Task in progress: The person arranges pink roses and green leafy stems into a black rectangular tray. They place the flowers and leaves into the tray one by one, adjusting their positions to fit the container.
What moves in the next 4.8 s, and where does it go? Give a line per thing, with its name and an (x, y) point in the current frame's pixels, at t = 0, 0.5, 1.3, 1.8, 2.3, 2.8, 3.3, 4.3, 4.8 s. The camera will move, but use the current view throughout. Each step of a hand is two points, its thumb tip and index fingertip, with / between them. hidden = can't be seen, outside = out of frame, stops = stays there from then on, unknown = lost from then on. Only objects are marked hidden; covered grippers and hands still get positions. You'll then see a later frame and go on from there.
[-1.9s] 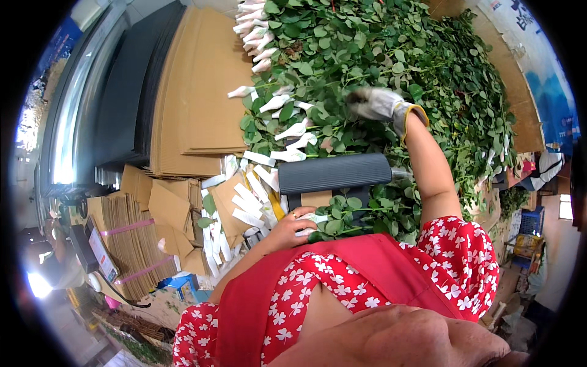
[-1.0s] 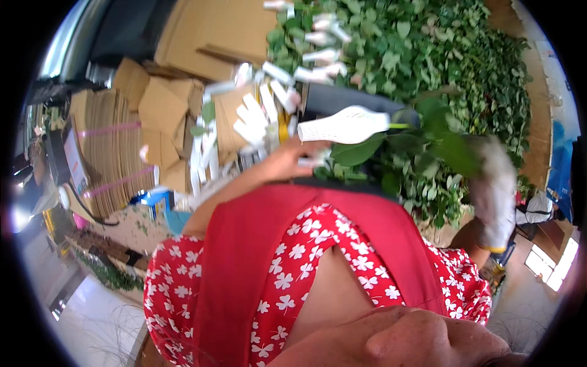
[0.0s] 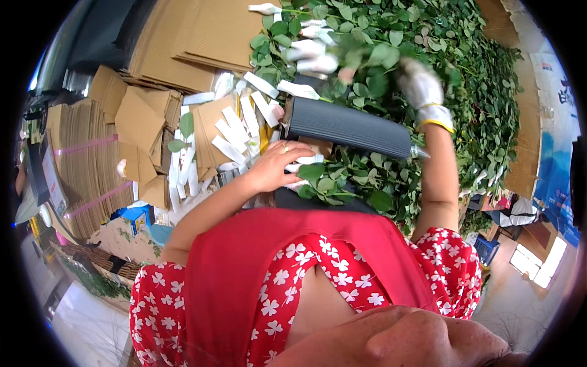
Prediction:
pink rose with leafy stem: (353, 174) (353, 174) (353, 174) (353, 174) (353, 174) (353, 174) (353, 174) (307, 148) (306, 147)
pink rose with leafy stem: (371, 57) (434, 57) (488, 97) (450, 46) (423, 50) (359, 164) (331, 159) (315, 158) (315, 158)
white mesh bud sleeve: (310, 160) (310, 160) (310, 160) (310, 160) (310, 160) (310, 160) (310, 160) (227, 149) hidden
white mesh bud sleeve: (316, 64) (371, 19) (374, 7) outside outside (307, 124) (303, 133) (234, 156) hidden
white mesh bud sleeve: hidden hidden hidden hidden hidden (292, 173) (292, 173) (292, 173) (256, 159)
left hand: (297, 178)/(310, 153) (295, 168)/(308, 141) (293, 163)/(303, 139) (292, 163)/(302, 139) (297, 168)/(305, 142) (299, 165)/(309, 139) (300, 163)/(309, 142) (234, 142)/(224, 132) (252, 169)/(245, 159)
right hand: (405, 74)/(403, 60) (456, 68)/(456, 54) (521, 82)/(519, 61) (464, 64)/(463, 55) (462, 103)/(463, 90) (391, 166)/(393, 160) (351, 170)/(344, 148) (321, 167)/(311, 139) (319, 169)/(307, 142)

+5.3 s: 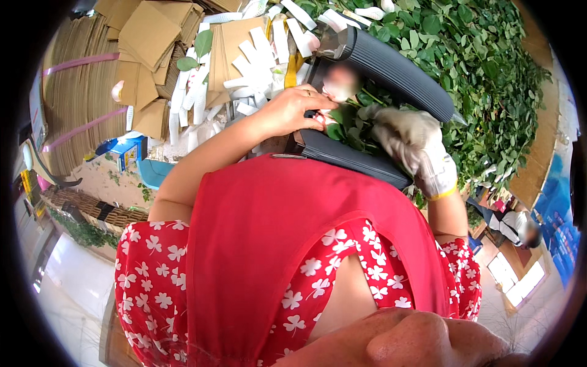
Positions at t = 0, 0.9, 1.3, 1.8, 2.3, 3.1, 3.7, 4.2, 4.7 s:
pink rose with leafy stem: (358, 110) (358, 115) (355, 116) (349, 115) (339, 119) (378, 135) stops
left hand: (321, 129)/(336, 107) (323, 131)/(335, 110) (326, 125)/(334, 105) (328, 122)/(339, 93) (321, 117)/(336, 107) (324, 123)/(334, 113) (325, 132)/(340, 109) (317, 129)/(331, 105) (319, 119)/(337, 98)
right hand: (375, 126)/(371, 113) (351, 113)/(355, 109) (363, 123)/(359, 121) (364, 131)/(358, 103) (350, 136)/(355, 133) (401, 87)/(396, 72) outside outside unknown

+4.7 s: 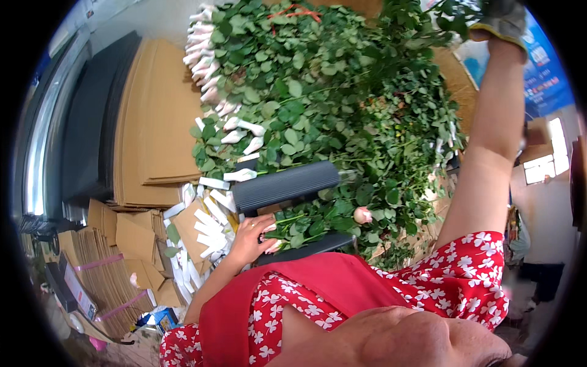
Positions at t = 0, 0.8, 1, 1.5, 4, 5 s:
pink rose with leafy stem: (445, 18) (429, 42) (522, 96) (525, 155) (349, 159) (319, 196)
left hand: (273, 242)/(273, 221) (276, 235)/(275, 216) (276, 233)/(275, 216) (271, 234)/(272, 215) (263, 234)/(265, 222) (271, 244)/(276, 225)

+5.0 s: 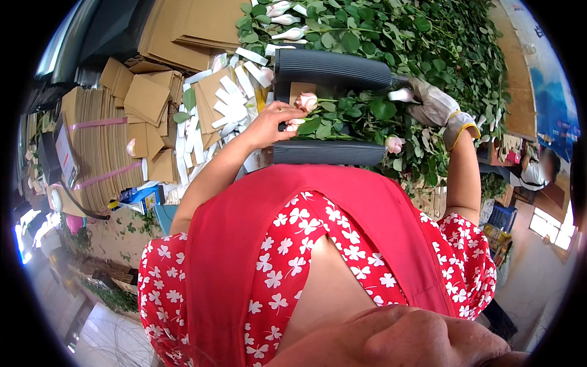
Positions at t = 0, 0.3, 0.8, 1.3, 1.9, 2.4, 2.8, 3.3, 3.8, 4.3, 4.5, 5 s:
pink rose with leafy stem: (360, 103) (360, 104) (393, 92) (329, 33) (312, 27) (292, 5) outside (348, 106) (343, 114) (350, 122) stops
white mesh bud sleeve: (401, 95) (393, 97) (447, 103) (349, 1) (336, 3) outside outside hidden hidden hidden hidden hidden
white mesh bud sleeve: hidden hidden hidden hidden hidden hidden hidden hidden hidden outside outside (328, 22)
right hand: (411, 104)/(401, 76) (410, 102)/(414, 80) (454, 93)/(443, 81) (426, 32)/(429, 16) (369, 18)/(364, 15) outside outside (385, 126)/(382, 119) (383, 127)/(381, 120) outside (393, 9)/(391, 3) (494, 15)/(496, 6)

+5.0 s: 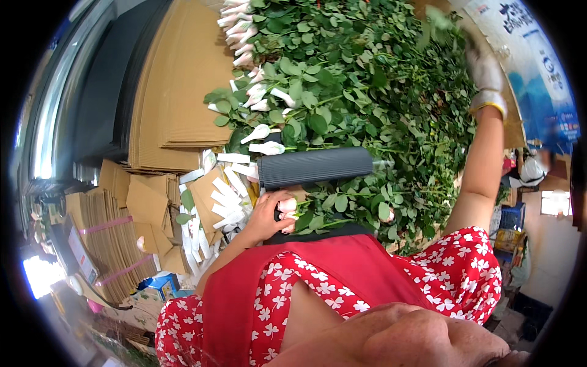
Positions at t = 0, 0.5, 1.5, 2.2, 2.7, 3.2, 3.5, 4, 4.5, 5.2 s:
pink rose with leafy stem: (440, 28) (360, 190) (308, 198) (300, 181) (299, 183) (303, 194) (334, 189) (334, 189) (334, 189) hidden
pink rose with leafy stem: hidden hidden hidden hidden hidden hidden hidden hidden (310, 88) (329, 189)
white mesh bud sleeve: (301, 111) (305, 205) (291, 194) (302, 203) (254, 189) hidden hidden hidden hidden hidden
white mesh bud sleeve: hidden hidden hidden hidden hidden hidden hidden hidden (255, 112) (308, 186)
left hand: (292, 220)/(290, 196) (289, 212)/(290, 191) (286, 197)/(289, 193) (292, 206)/(300, 195) (244, 199)/(244, 211) (283, 201)/(287, 180) (285, 201)/(288, 180) (287, 204)/(290, 184) (289, 210)/(293, 190) (292, 199)/(296, 182)
right hand: (467, 43)/(468, 30) (403, 192)/(395, 178) (315, 200)/(317, 197) (307, 188)/(303, 174) (310, 189)/(304, 178) (328, 192)/(321, 182) (402, 188)/(403, 181) (403, 189)/(406, 171) (358, 78)/(350, 72) (329, 211)/(324, 196)

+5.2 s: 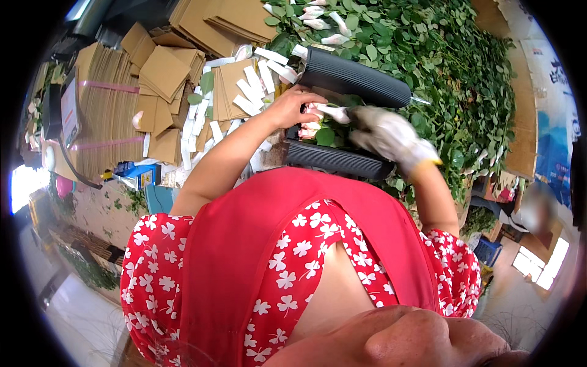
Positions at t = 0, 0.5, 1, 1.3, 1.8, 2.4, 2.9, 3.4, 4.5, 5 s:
pink rose with leafy stem: (358, 117) (334, 113) (331, 97) (324, 98) (325, 100) (322, 98) (334, 107) (358, 113) hidden hidden
white mesh bud sleeve: (333, 113) (321, 111) (319, 119) (318, 121) (325, 128) (294, 129) (246, 120) hidden hidden hidden
black corrugated wrapper tray: (347, 110) (347, 110) (347, 110) (347, 110) (347, 110) (347, 110) (347, 110) (359, 91) (337, 114) (353, 100)
left hand: (315, 119)/(324, 102) (320, 109)/(323, 105) (314, 121)/(324, 107) (314, 125)/(321, 111) (311, 124)/(322, 110) (311, 118)/(321, 102) (307, 131)/(319, 114) (307, 135)/(316, 113) (286, 144)/(292, 135) (302, 145)/(304, 138)
right hand: (359, 131)/(356, 117) (334, 118)/(336, 109) (340, 101)/(337, 97) (337, 103)/(333, 95) (334, 104)/(335, 100) (310, 132)/(299, 112) (364, 131)/(356, 114) (477, 60)/(452, 37) (351, 171)/(344, 143) (238, 64)/(232, 48)

